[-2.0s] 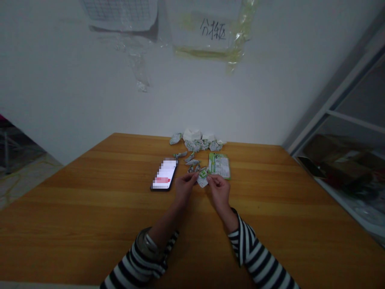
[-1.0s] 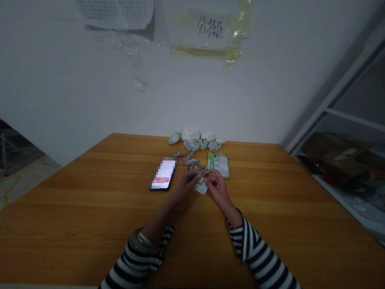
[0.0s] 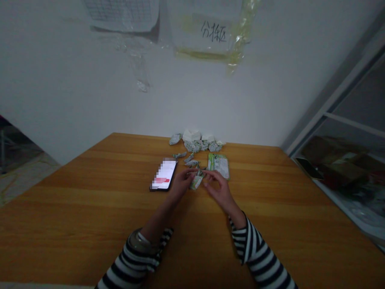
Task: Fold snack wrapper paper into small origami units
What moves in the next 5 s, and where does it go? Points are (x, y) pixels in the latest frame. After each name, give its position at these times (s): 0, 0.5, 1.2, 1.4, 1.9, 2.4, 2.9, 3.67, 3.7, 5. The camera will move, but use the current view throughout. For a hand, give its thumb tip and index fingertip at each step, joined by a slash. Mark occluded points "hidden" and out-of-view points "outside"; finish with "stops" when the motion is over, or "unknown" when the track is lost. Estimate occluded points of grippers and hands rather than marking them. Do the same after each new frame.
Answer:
green and white snack wrapper: (197, 181) (204, 179) (204, 177) (203, 179) (204, 178) (206, 183) (202, 184) (201, 180) (202, 180) (201, 186)
left hand: (197, 174)/(198, 171) (204, 179)/(203, 177) (202, 179)/(204, 176) (201, 177)/(201, 178) (203, 176)/(199, 172) (208, 182)/(211, 187) (206, 182)/(208, 178) (201, 181)/(200, 166) (201, 181)/(199, 165) (204, 179)/(205, 187)
right hand: (204, 184)/(203, 173) (208, 177)/(208, 180) (207, 179)/(208, 179) (208, 178)/(208, 181) (208, 177)/(213, 172) (209, 176)/(208, 175) (205, 183)/(201, 174) (204, 182)/(203, 179) (206, 182)/(204, 180) (201, 181)/(198, 181)

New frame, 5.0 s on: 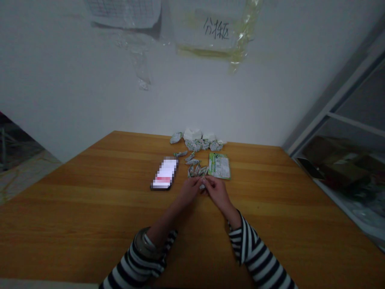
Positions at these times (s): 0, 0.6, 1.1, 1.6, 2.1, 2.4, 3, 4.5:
green and white snack wrapper: (203, 185) (204, 183) (203, 180) stops
left hand: (205, 178)/(206, 186) (204, 180)/(205, 183) (200, 173)/(202, 178) (197, 172)/(201, 173) (197, 173)/(199, 174) (198, 172)/(199, 174) (205, 179)/(200, 170) (201, 176)/(200, 171)
right hand: (203, 180)/(199, 180) (204, 180)/(202, 176) (209, 176)/(209, 176) (204, 183)/(206, 176) (204, 181)/(202, 177) (206, 180)/(206, 179) stops

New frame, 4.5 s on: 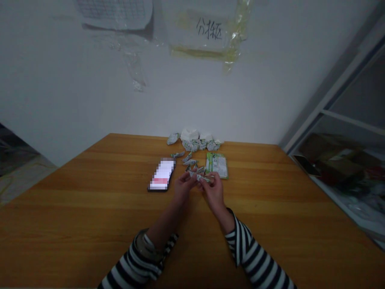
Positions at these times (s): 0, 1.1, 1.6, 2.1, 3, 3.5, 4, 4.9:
green and white snack wrapper: (201, 177) (198, 180) (224, 166) (202, 176) (202, 176) hidden hidden hidden
green and white snack wrapper with yellow stripe: (217, 165) (217, 165) (217, 165) (217, 165) (217, 167) (200, 173) stops
left hand: (199, 176)/(197, 171) (195, 173)/(196, 173) (177, 167)/(180, 164) (181, 167)/(179, 160) (193, 173)/(193, 168) (191, 172)/(192, 166) (192, 170)/(198, 166) (194, 172)/(197, 170)
right hand: (202, 178)/(204, 177) (201, 180)/(201, 174) (229, 168)/(227, 167) (207, 172)/(203, 163) (224, 169)/(220, 168) (195, 195)/(184, 193) (209, 175)/(207, 174) (205, 177)/(205, 178)

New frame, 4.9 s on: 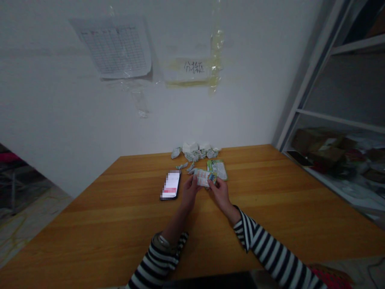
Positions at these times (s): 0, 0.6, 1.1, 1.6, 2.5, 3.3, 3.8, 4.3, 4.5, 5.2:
green and white snack wrapper with yellow stripe: (203, 178) (207, 194) (208, 187) (206, 182) (206, 182) (200, 192) (205, 182) (204, 176) stops
left hand: (197, 177)/(200, 176) (204, 183)/(203, 182) (205, 183)/(203, 189) (203, 181)/(202, 186) (203, 181)/(200, 181) (200, 182)/(199, 182) (204, 185)/(204, 179) (203, 181)/(203, 181) (202, 180)/(200, 175) (202, 179)/(201, 176)
right hand: (208, 181)/(208, 182) (206, 185)/(211, 193) (210, 180)/(211, 189) (211, 178)/(209, 187) (213, 176)/(210, 178) (206, 189)/(202, 184) (211, 180)/(209, 180) (209, 179)/(209, 182) (208, 180)/(211, 183) (209, 179)/(213, 180)

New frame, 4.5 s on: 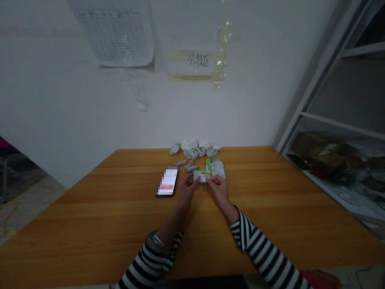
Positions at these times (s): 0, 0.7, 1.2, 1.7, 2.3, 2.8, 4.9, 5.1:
green and white snack wrapper with yellow stripe: (202, 176) (202, 176) (201, 176) (200, 177) (199, 178) (200, 179) (196, 183) (196, 182)
right hand: (206, 179)/(209, 182) (207, 178)/(211, 179) (206, 180)/(210, 174) (205, 179)/(205, 185) (202, 180)/(200, 189) (203, 180)/(201, 190) (198, 191)/(196, 185) (200, 187)/(198, 186)

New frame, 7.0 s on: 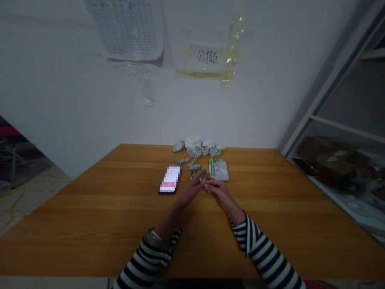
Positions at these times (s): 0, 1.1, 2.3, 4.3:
left hand: (206, 182)/(207, 172) (202, 176)/(208, 177) stops

